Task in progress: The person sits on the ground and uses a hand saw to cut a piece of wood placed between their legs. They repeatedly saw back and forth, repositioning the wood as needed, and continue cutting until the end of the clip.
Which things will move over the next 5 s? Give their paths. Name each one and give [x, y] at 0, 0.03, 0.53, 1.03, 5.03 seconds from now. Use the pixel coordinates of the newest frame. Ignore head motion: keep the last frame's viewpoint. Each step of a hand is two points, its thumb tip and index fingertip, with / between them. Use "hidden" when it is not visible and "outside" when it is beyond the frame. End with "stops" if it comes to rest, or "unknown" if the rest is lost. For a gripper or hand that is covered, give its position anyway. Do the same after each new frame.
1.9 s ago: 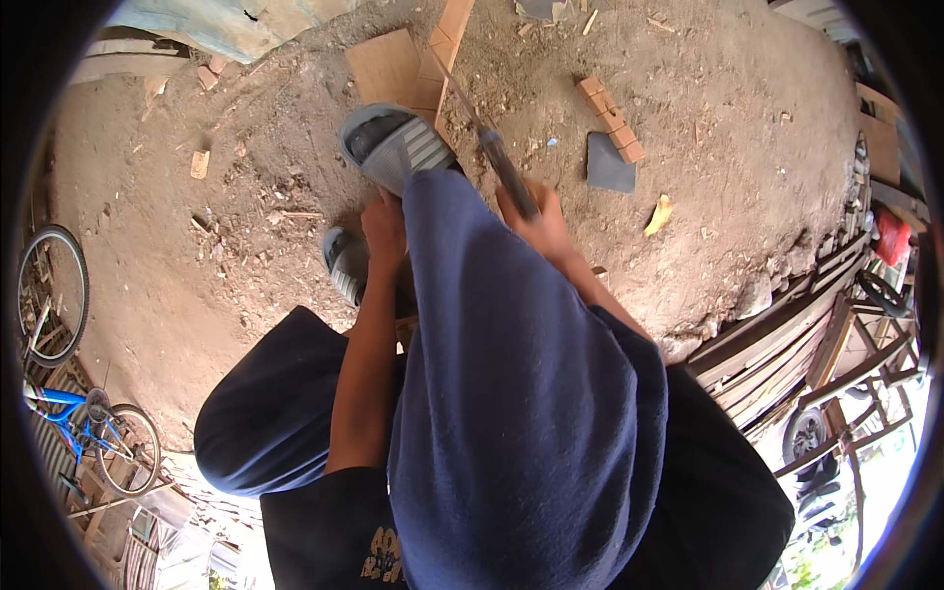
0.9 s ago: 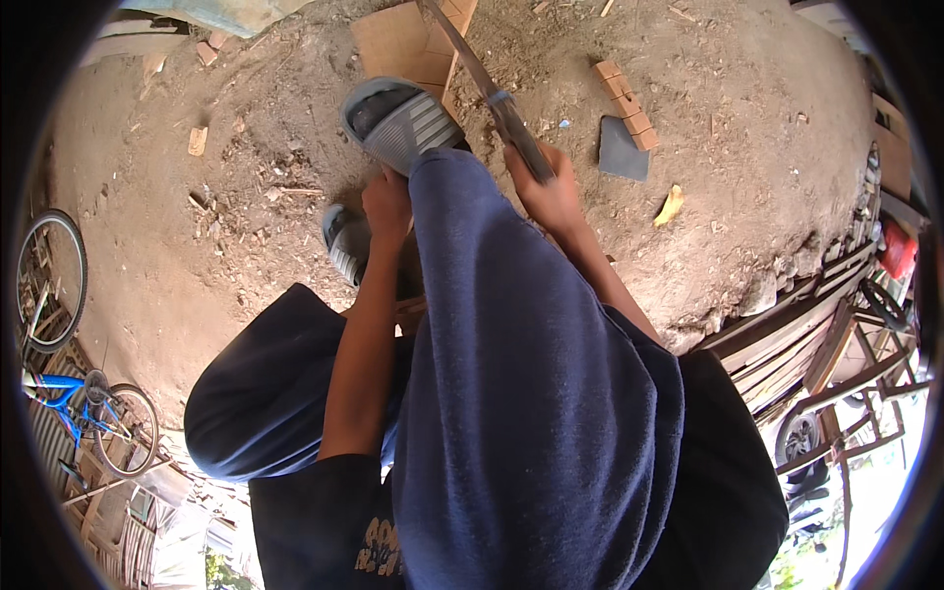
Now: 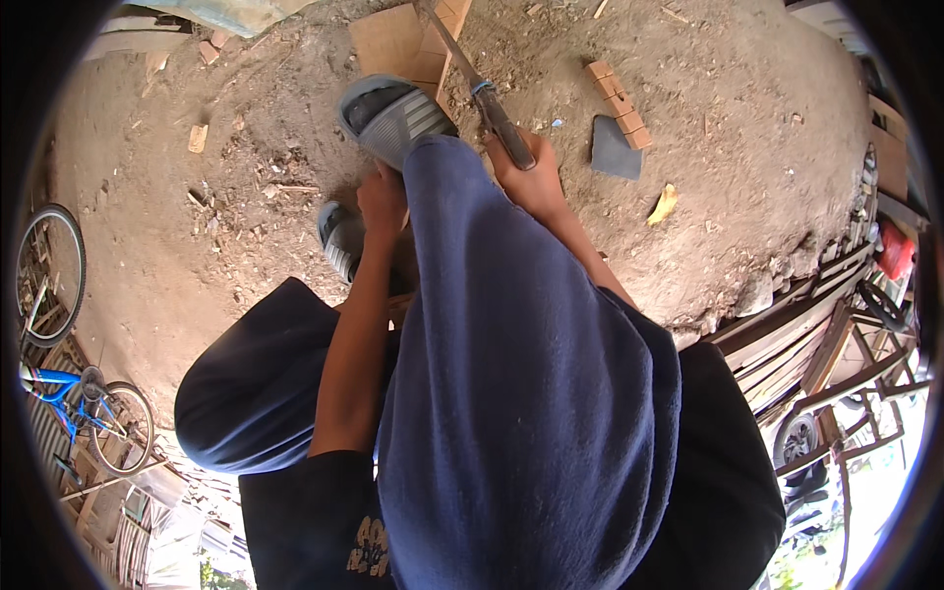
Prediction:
hand saw with dark handle: [479, 86] [481, 90] [489, 117] [496, 126] hidden
long notched wooden strip: [434, 53] [434, 55] [428, 61] [432, 61] [418, 40]
right hand: [494, 143]/[501, 158] [499, 158]/[505, 173] [509, 178]/[512, 187] [511, 180]/[513, 192] unknown

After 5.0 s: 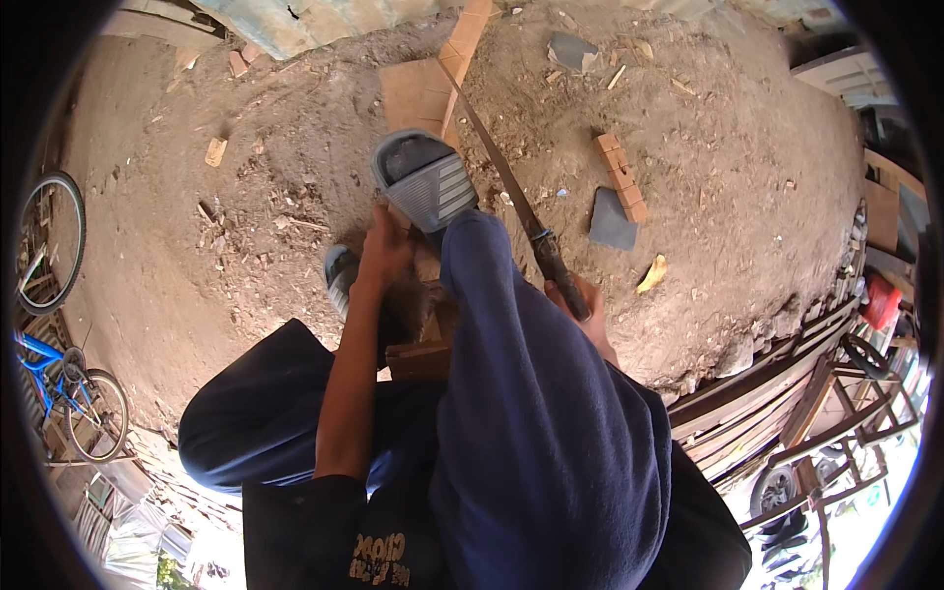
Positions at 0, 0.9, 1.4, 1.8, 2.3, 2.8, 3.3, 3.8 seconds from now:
hand saw with dark handle: hidden [538, 215] [537, 217] [544, 199] [540, 198] [540, 208] [532, 220] [525, 199]
left hand: [412, 229]/[388, 206] [391, 198]/[363, 183] [425, 177]/[390, 160] [434, 181]/[397, 165] [423, 178]/[393, 160] stops

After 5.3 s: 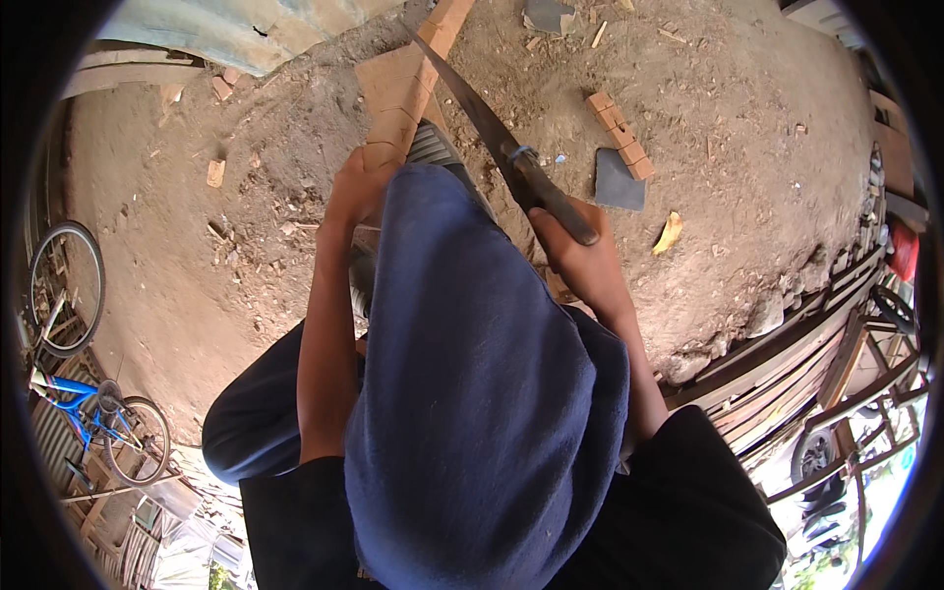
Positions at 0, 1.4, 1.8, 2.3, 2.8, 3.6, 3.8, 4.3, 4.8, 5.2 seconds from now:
hand saw with dark handle: [506, 150] [537, 199] [533, 192] [518, 151] [521, 183] [525, 193] [541, 203] [542, 203] [522, 162] [527, 171]
right hand: [541, 227]/[544, 234] [557, 268]/[559, 280] [554, 260]/[561, 270] [554, 234]/[559, 247] [547, 261]/[554, 273] [544, 270]/[550, 271] [565, 282]/[572, 295] [564, 278]/[572, 292] [556, 249]/[562, 261] [554, 254]/[563, 269]

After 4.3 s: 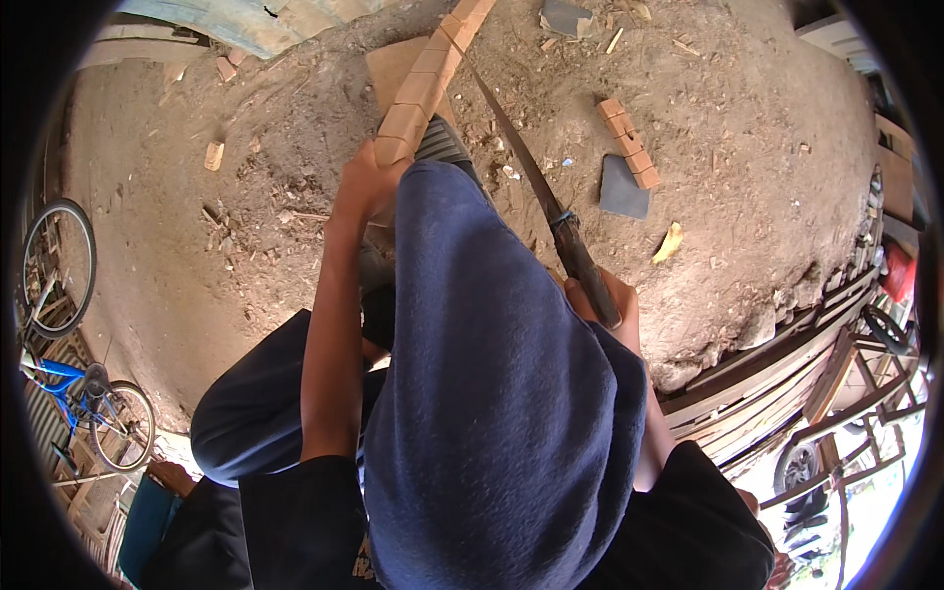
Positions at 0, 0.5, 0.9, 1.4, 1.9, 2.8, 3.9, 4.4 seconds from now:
hand saw with dark handle: [552, 206] [535, 164] [540, 174] [557, 202] [537, 189] [539, 205] [545, 216] [532, 185]
right hand: [570, 283]/[576, 297] [564, 254]/[569, 266] [563, 259]/[571, 274] [571, 271]/[573, 283] [558, 271]/[561, 282] [556, 276]/[559, 283] [555, 286]/[557, 294] [554, 266]/[557, 277]

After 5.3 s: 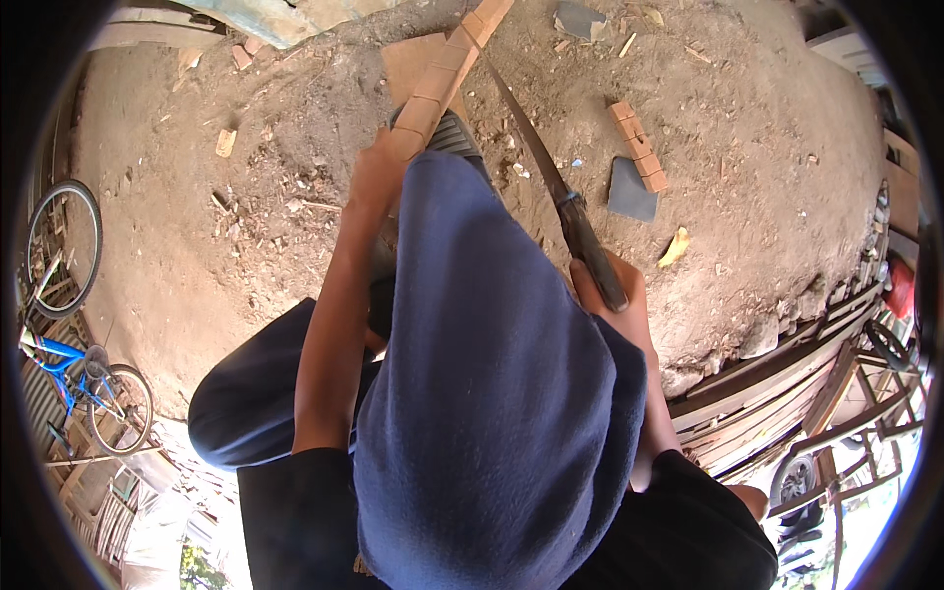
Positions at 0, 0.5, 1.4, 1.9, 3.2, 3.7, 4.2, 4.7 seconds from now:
hand saw with dark handle: [558, 187] [553, 175] [539, 192] [557, 196] [538, 186] [548, 187] stops
long notched wooden strip: [437, 71] [438, 70] [435, 75] [439, 71] [440, 71] [455, 53] stops
right hand: [576, 255]/[579, 269] [574, 256]/[578, 268] [557, 269]/[563, 281] [569, 265]/[569, 275] [552, 258]/[559, 272] [566, 265]/[571, 280] [566, 272]/[573, 287] [557, 270]/[560, 280]

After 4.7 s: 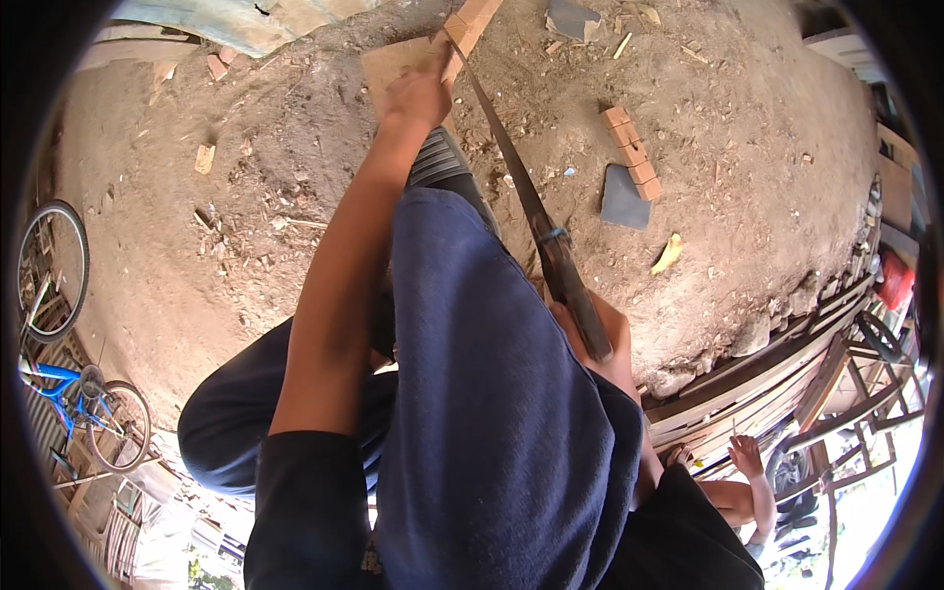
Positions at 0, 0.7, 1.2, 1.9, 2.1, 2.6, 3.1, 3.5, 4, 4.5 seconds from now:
hand saw with dark handle: [540, 221] [545, 226] [534, 205] [533, 196] [549, 224] [530, 189] [554, 234] [542, 212] [536, 184] [548, 227]
right hand: [553, 303]/[556, 311] [550, 300]/[554, 306] [548, 292]/[551, 289] [551, 288]/[554, 294] [563, 302]/[564, 306] [546, 282]/[551, 277] [561, 304]/[564, 304] [563, 295]/[558, 293] [556, 270]/[558, 282] [554, 293]/[557, 304]

